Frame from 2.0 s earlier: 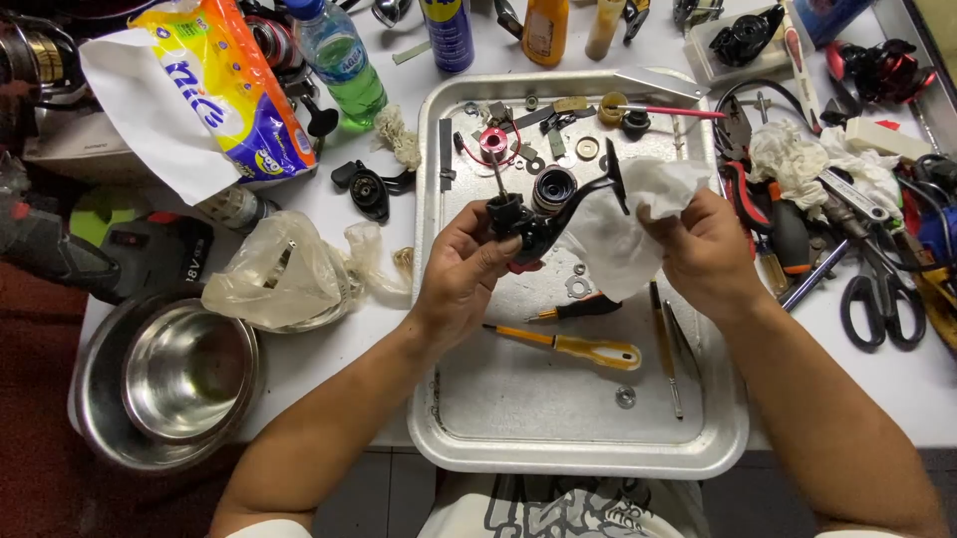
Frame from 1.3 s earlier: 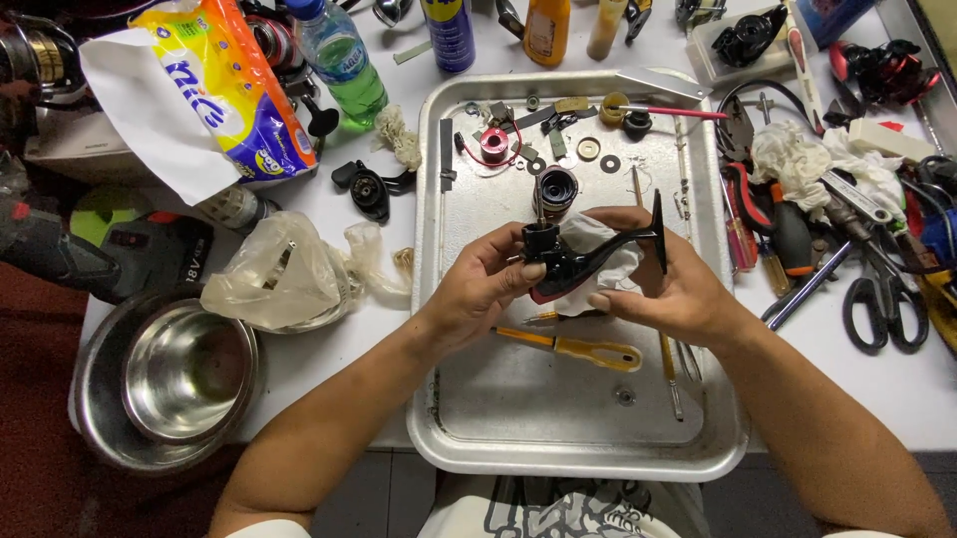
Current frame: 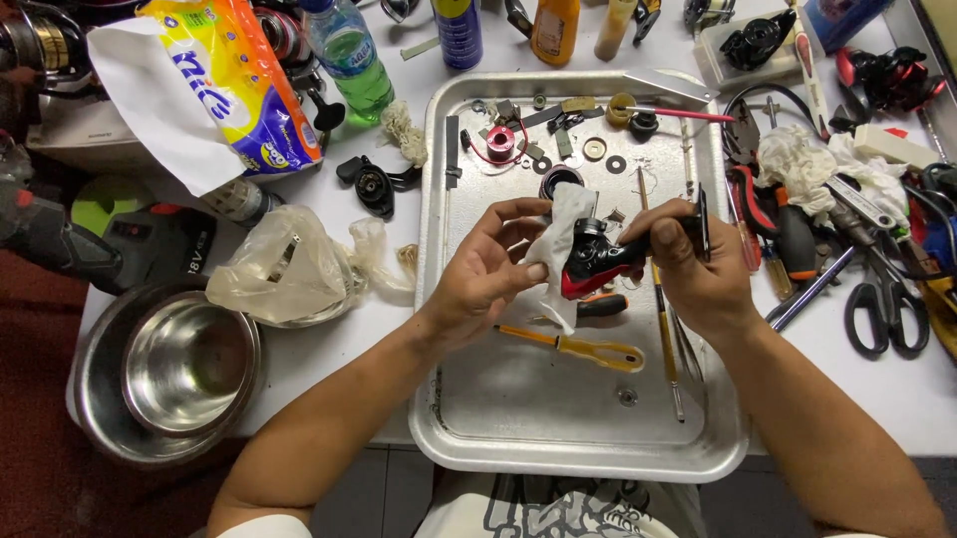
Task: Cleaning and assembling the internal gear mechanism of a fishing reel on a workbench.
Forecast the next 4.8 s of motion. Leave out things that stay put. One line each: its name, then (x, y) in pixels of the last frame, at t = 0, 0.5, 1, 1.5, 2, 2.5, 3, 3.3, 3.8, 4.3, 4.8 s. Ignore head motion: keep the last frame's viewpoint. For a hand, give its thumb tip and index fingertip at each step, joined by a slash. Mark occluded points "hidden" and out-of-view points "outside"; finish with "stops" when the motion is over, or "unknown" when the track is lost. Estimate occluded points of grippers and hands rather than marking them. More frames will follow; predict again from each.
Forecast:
black fishing reel body: (595, 259) (606, 245) (576, 279) (572, 291) (572, 320) (578, 301) (575, 292) (591, 283) (595, 267) (593, 272) (583, 285)
white tissue: (558, 247) (534, 215) (540, 248) (536, 247) (564, 281) (561, 258) (555, 251) (553, 260) (556, 246) (528, 242) (531, 266)
left hand: (542, 264)/(541, 200) (525, 230)/(547, 238) (527, 236)/(556, 270) (504, 250)/(532, 262) (570, 294)/(559, 271) (560, 275)/(554, 266) (546, 266)/(543, 254) (555, 279)/(559, 265) (536, 255)/(536, 248) (523, 252)/(499, 221) (548, 277)/(549, 230)
right hand: (668, 221)/(634, 238) (695, 223)/(652, 229) (639, 278)/(607, 275) (636, 288)/(599, 289) (599, 327)/(587, 330) (603, 278)/(597, 262) (618, 249)/(615, 250) (628, 233)/(626, 248) (650, 224)/(642, 236) (653, 223)/(638, 236) (634, 237)/(623, 244)

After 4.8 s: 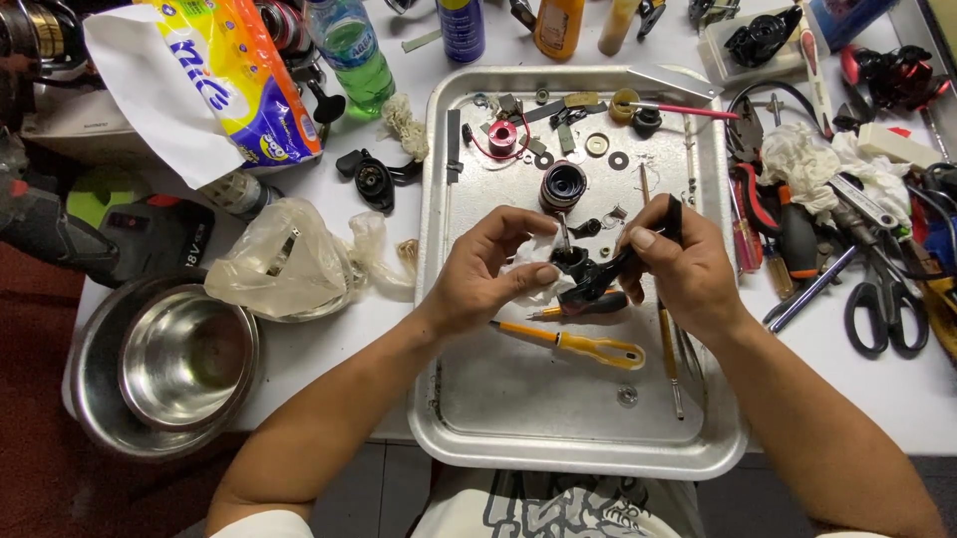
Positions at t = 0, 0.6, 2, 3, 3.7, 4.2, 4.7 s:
black fishing reel body: (585, 281) (577, 276) (570, 244) (559, 270) (584, 312) (553, 309) (494, 218)
white tissue: (532, 262) (531, 259) (512, 229) (521, 311) (523, 325) (521, 339) (481, 318)
left hand: (550, 272)/(551, 226) (552, 274)/(537, 228) (512, 214)/(515, 183) (565, 290)/(564, 235) (544, 284)/(572, 232) (551, 265)/(588, 269) (466, 190)/(490, 163)
right hand: (637, 233)/(625, 240) (630, 239)/(620, 243) (642, 241)/(632, 232) (605, 231)/(600, 199) (639, 220)/(599, 214) (597, 219)/(567, 167) (497, 329)/(484, 315)

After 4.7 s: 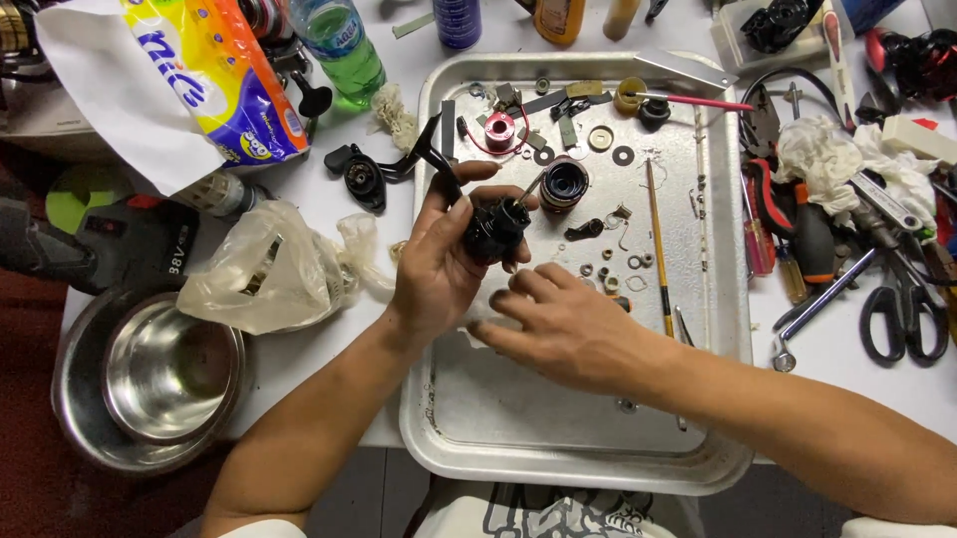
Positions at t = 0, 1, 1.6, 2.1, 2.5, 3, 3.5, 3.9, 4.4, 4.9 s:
black fishing reel body: (492, 229) (529, 211) (522, 221) (536, 227) (525, 229) (517, 221) (516, 239) (520, 224) (521, 224) (498, 232)
white tissue: (478, 335) (569, 239) (547, 231) (576, 220) (567, 227) (566, 247) (557, 248) (565, 263) (550, 266) (562, 252)
left hand: (461, 199)/(487, 168) (533, 235)/(534, 178) (542, 248)/(536, 170) (550, 252)/(541, 173) (542, 251)/(539, 171) (532, 244)/(526, 163) (551, 262)/(543, 178) (514, 235)/(523, 156) (514, 240)/(529, 158) (481, 214)/(514, 165)
right hand: (496, 343)/(482, 328) (583, 246)/(582, 227) (570, 255)/(556, 227) (588, 239)/(585, 217) (560, 282)/(558, 224) (597, 254)/(572, 221) (567, 270)/(538, 236) (599, 270)/(559, 244) (580, 281)/(542, 248) (581, 266)/(558, 235)

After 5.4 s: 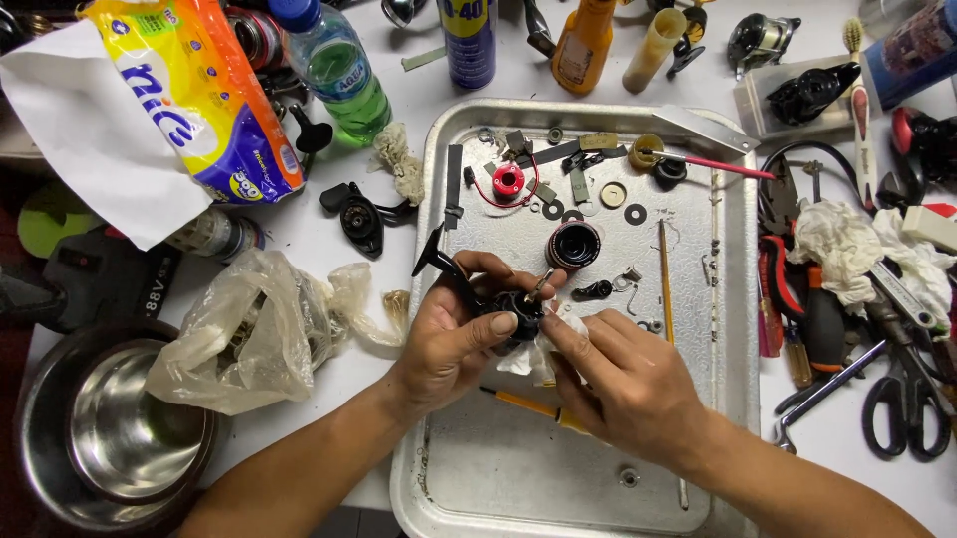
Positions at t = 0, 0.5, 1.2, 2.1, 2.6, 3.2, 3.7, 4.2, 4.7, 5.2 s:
black fishing reel body: (511, 314) (519, 317) (511, 307) (487, 325) (483, 346) (488, 362) (490, 364) (493, 367) (492, 368) (506, 386)
white tissue: (538, 344) (545, 343) (537, 352) (579, 344) (542, 387) (549, 375) (542, 387) (541, 384) (539, 399) (550, 394)
left hand: (508, 322)/(503, 273) (519, 333)/(508, 273) (513, 318)/(497, 263) (475, 275)/(491, 265) (497, 304)/(510, 272) (511, 324)/(526, 286) (509, 326)/(524, 285) (521, 334)/(543, 290) (523, 330)/(542, 286) (522, 341)/(550, 306)
right hand: (551, 356)/(544, 316) (552, 357)/(548, 320) (552, 360)/(546, 318) (578, 357)/(578, 333) (553, 381)/(531, 354) (545, 381)/(528, 373) (539, 398)/(525, 389) (539, 393)/(526, 369) (551, 406)/(530, 381) (545, 393)/(558, 372)

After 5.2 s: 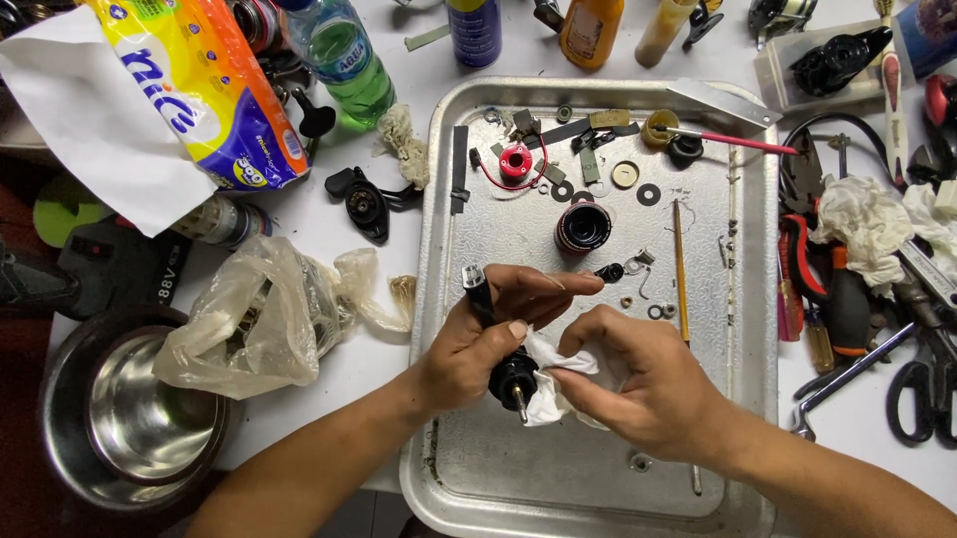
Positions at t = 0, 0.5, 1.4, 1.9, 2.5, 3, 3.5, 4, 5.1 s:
black fishing reel body: (510, 374) (519, 387) (517, 388) (526, 398) (519, 406) (517, 395) (529, 411) (520, 398) (527, 384)
white tissue: (556, 381) (565, 388) (573, 363) (580, 388) (576, 394) (573, 401) (585, 411) (571, 398) (581, 392)
left hand: (526, 328)/(555, 291) (523, 341)/(560, 309) (521, 330)/(541, 307) (543, 367)/(582, 326) (522, 354)/(556, 317) (516, 345)/(545, 282) (544, 372)/(592, 298) (527, 338)/(546, 267) (543, 324)/(564, 255)
right hand: (551, 380)/(565, 359) (543, 384)/(555, 368) (549, 375)/(566, 351) (547, 389)/(560, 369) (544, 390)/(567, 384) (544, 399)/(566, 393) (544, 403)/(584, 396) (540, 383)/(563, 377) (541, 370)/(536, 347)

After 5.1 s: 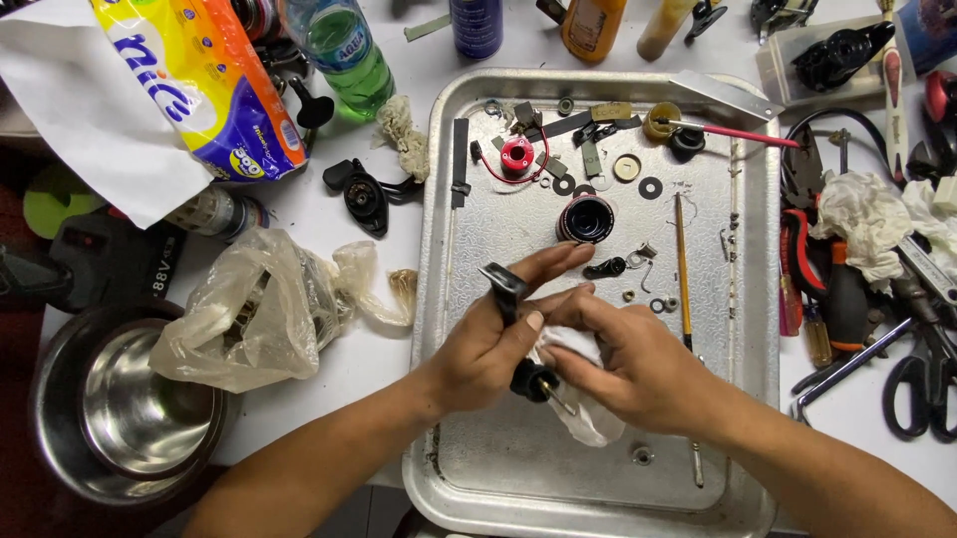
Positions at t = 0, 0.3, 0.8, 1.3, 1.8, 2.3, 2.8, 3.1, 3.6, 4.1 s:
black fishing reel body: (529, 377) (517, 306) (524, 317) (516, 311) (489, 342) (512, 371) (507, 357) (484, 331) (489, 276) (512, 243)
white tissue: (580, 386) (600, 339) (568, 330) (575, 354) (512, 485) stops
left hand: (546, 316)/(567, 247) (497, 268)/(503, 210) (514, 297)/(573, 285) (480, 281)/(472, 196) (474, 286)/(519, 235) (517, 319)/(561, 273) (511, 305)/(553, 267) (483, 265)/(527, 249) (481, 187)/(532, 197) (496, 142)/(558, 195)
right hand: (543, 362)/(538, 340) (586, 309)/(595, 301) (556, 346)/(555, 316) (566, 352)/(562, 337) (553, 391)/(575, 378) (536, 393)/(537, 376) (553, 401)/(573, 349) (663, 264)/(673, 236) (678, 269)/(680, 247) (701, 262)/(699, 240)

